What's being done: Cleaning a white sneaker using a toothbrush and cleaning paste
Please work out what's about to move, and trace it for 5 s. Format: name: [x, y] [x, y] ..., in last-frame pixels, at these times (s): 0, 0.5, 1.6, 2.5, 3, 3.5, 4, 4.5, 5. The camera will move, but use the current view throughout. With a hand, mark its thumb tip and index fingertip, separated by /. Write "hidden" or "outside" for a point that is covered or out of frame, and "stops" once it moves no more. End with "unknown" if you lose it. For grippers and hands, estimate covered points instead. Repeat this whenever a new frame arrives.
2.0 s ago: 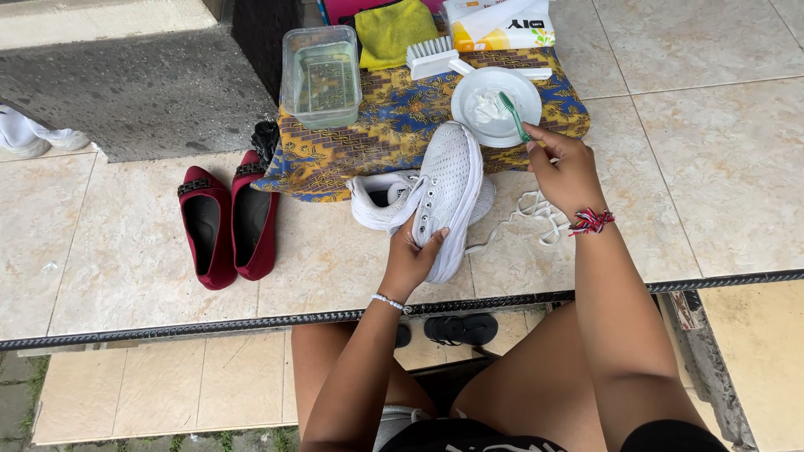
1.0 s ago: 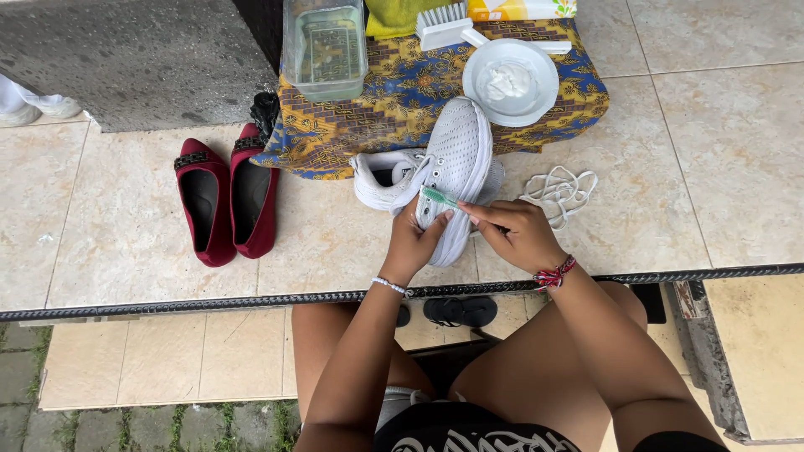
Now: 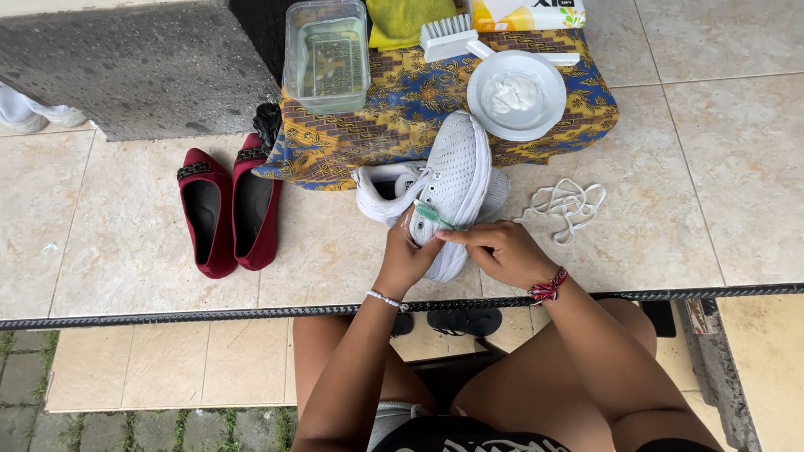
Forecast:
white mesh sneaker without laces: [454, 188] [455, 191] [460, 194] [455, 195] [460, 193] [467, 194] [470, 197] [466, 198] [460, 199]
green toothbrush: [462, 237] [476, 213] [459, 233] [457, 238] [468, 222] [470, 247] [475, 261] [465, 284] [456, 278]
left hand: [440, 226]/[435, 197] [449, 225]/[442, 211] [450, 230]/[440, 200] [449, 234]/[438, 217] [461, 229]/[437, 194] [472, 245]/[453, 216] [479, 239]/[471, 219] [450, 221]/[455, 200] [474, 236]/[469, 234]
right hand: [467, 242]/[436, 232] [478, 219]/[457, 198] [463, 243]/[439, 215] [463, 246]/[437, 220] [471, 232]/[449, 199] [480, 259]/[458, 216] [482, 275]/[468, 227] [472, 298]/[450, 251] [463, 293]/[442, 246]

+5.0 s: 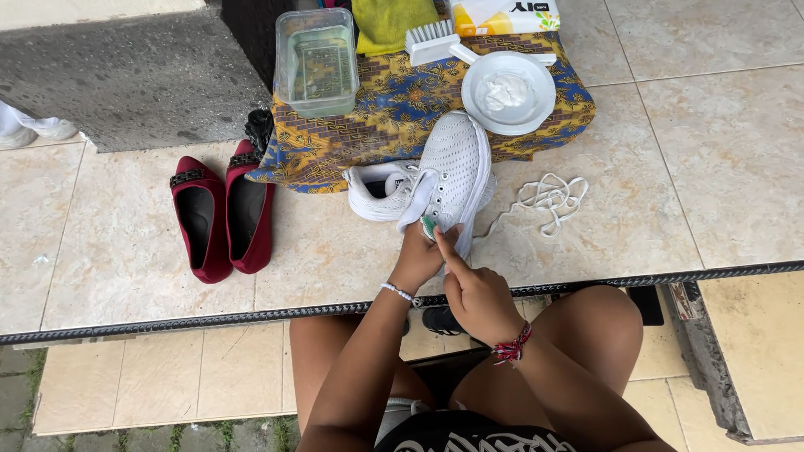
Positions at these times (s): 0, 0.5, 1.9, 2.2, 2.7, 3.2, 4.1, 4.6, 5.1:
green toothbrush: [448, 262] [452, 268] [472, 208] [461, 249] [466, 232] [464, 229] [485, 205] [479, 195] [487, 184]
left hand: [464, 222]/[459, 221] [461, 223]/[458, 208] [474, 223]/[469, 192] [472, 229]/[468, 211] [463, 228]/[455, 201] [458, 227]/[447, 190] [465, 224]/[458, 196] [472, 223]/[464, 203] [473, 220]/[468, 203]
right hand: [455, 277]/[434, 232] [458, 287]/[436, 241] [473, 216]/[461, 174] [469, 262]/[448, 221] [469, 241]/[452, 200] [465, 237]/[446, 199] [485, 215]/[472, 173] [479, 201]/[465, 161] [487, 189]/[473, 150]

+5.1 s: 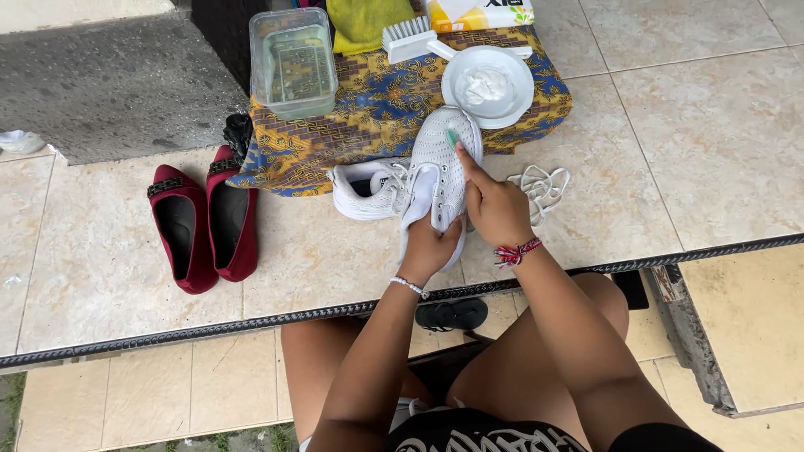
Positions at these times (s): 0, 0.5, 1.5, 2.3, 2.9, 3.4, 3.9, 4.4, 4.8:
white mesh sneaker without laces: [441, 183] [433, 182] [428, 183] [424, 182] stops
green toothbrush: [471, 177] [516, 120] [515, 122] [473, 182] [500, 131] [500, 108] [524, 134] [506, 113] [497, 156]
left hand: [459, 214]/[453, 198] [452, 220]/[442, 193] [451, 194]/[437, 179] [438, 180]/[438, 178] [433, 181]/[432, 179] stops
right hand: [471, 182]/[455, 144] [516, 123]/[505, 89] [511, 114]/[504, 80] [476, 190]/[460, 154] [504, 139]/[491, 103] [500, 111]/[488, 83] [531, 134]/[507, 91] [502, 115]/[493, 86] [498, 151]/[485, 113]

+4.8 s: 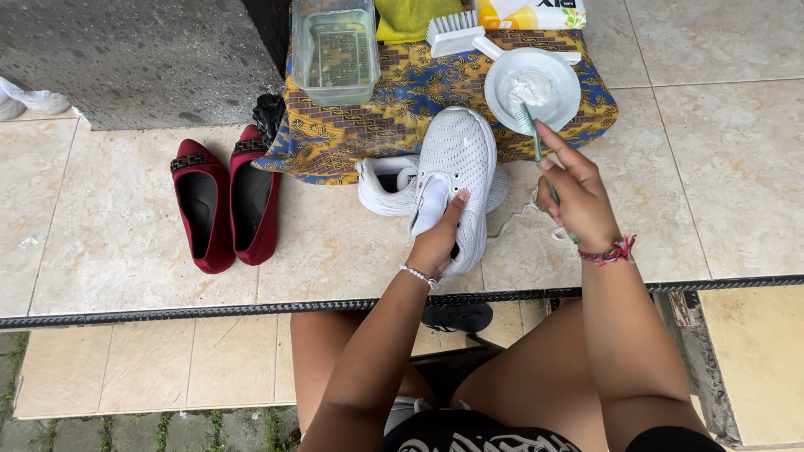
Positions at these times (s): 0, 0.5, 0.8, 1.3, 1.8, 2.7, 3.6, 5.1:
green toothbrush: [544, 169] [481, 164] [492, 179] [490, 204] [483, 224] [491, 178] [475, 165] [470, 178]
left hand: [471, 188]/[462, 186] [471, 185]/[464, 182] [474, 190]/[464, 184] [472, 200]/[471, 184] [457, 170]/[474, 171] [462, 170]/[480, 173] [451, 171]/[471, 170] [449, 171]/[467, 171]
right hand: [546, 164]/[536, 123] [488, 169]/[463, 137] [497, 184]/[472, 153] [490, 208]/[467, 183] [484, 226]/[461, 204] [490, 175]/[478, 138] [473, 161]/[463, 125] [468, 179]/[455, 143]

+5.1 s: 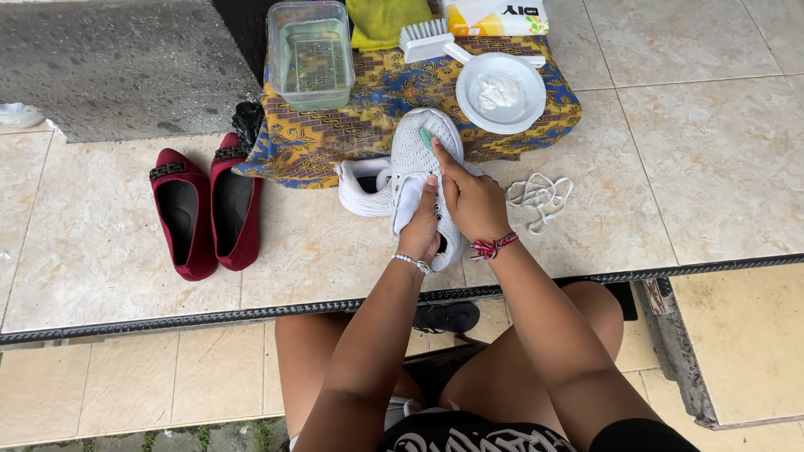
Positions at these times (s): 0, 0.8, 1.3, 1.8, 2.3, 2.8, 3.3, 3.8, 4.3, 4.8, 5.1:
green toothbrush: [447, 173] [447, 181] [444, 161] [452, 167] [454, 156] [451, 163] [435, 176] [450, 184] [480, 167] [471, 167] [480, 150]
right hand: [445, 174]/[431, 140] [445, 183]/[427, 153] [442, 162]/[427, 130] [450, 168]/[434, 135] [452, 155]/[433, 125] [451, 165]/[431, 135] [434, 177]/[411, 151] [451, 187]/[427, 160] [479, 167]/[454, 143] [472, 167]/[445, 145] [481, 150]/[454, 131]

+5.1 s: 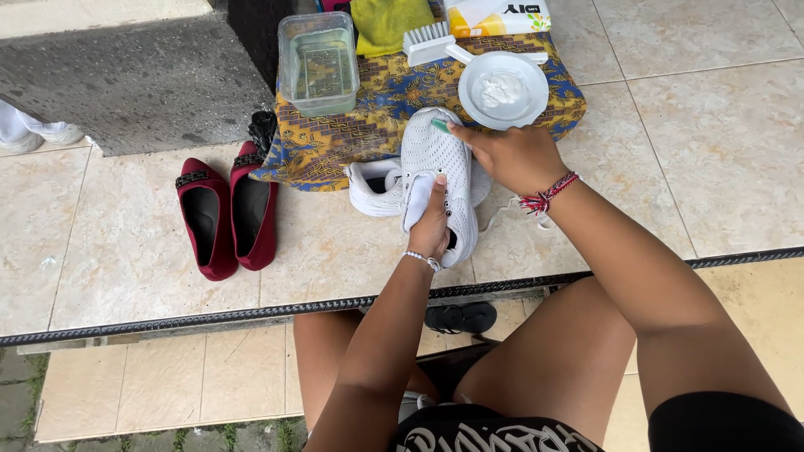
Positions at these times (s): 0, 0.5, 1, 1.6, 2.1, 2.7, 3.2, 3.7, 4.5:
white mesh sneaker without laces: [438, 185] [438, 187] [431, 187] [421, 188] [419, 189] [418, 188] [422, 185] [426, 182] [431, 181]
green toothbrush: [476, 144] [469, 166] [489, 182] [458, 208] [448, 203] [450, 221] [456, 216] [459, 207] [478, 249]
left hand: [436, 172]/[453, 172] [432, 169]/[451, 171] [426, 176]/[445, 176] [429, 182]/[432, 173] [427, 179]/[426, 171] [416, 185]/[426, 182] [426, 182]/[433, 178] [432, 176]/[439, 173] [434, 175]/[444, 174]
right hand: [477, 145]/[451, 127] [468, 168]/[446, 147] [490, 178]/[473, 154] [461, 209]/[443, 185] [449, 202]/[431, 175] [449, 221]/[431, 191] [460, 218]/[441, 186] [461, 209]/[447, 178] [477, 250]/[462, 221]

